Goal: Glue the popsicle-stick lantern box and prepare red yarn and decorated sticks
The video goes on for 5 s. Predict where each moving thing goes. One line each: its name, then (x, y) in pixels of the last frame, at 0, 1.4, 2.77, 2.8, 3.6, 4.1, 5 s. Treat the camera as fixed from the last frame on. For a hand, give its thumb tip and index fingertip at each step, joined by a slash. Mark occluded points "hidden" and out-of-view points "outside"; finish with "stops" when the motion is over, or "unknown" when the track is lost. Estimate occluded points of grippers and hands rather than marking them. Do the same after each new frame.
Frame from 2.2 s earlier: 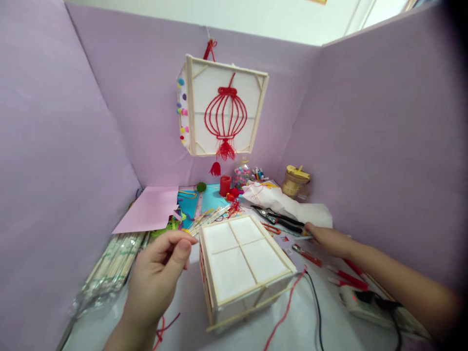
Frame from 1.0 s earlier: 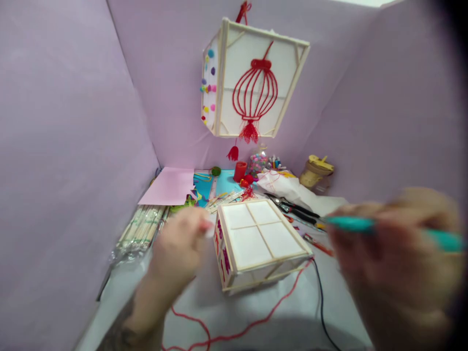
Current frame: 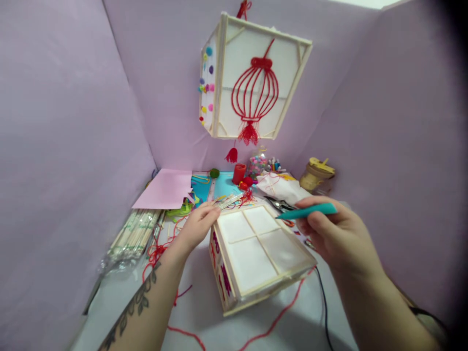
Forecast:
teal pen: (307, 212) (243, 216) stops
left hand: (220, 208)/(213, 222) (220, 217)/(214, 227) stops
right hand: (303, 211)/(298, 205) (238, 223)/(234, 220) (240, 224)/(237, 221) (240, 224)/(237, 221) (239, 223)/(236, 221) (239, 224)/(235, 222) (240, 221)/(237, 219)

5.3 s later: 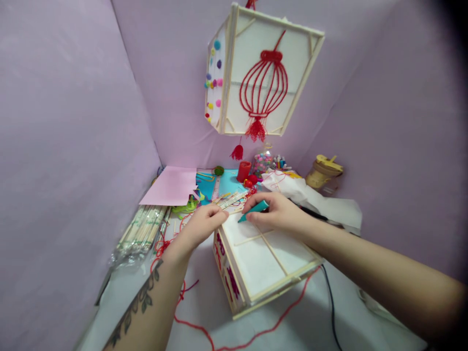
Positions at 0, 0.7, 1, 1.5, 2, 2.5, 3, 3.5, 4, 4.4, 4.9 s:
right hand: (248, 216)/(244, 215) (249, 216)/(245, 215) (248, 216)/(244, 215) (245, 218)/(242, 216) (246, 220)/(241, 217) (248, 217)/(244, 217) (247, 217)/(242, 211) (242, 220)/(240, 216) (242, 222)/(240, 218) (241, 223)/(238, 219) (243, 227)/(240, 222)

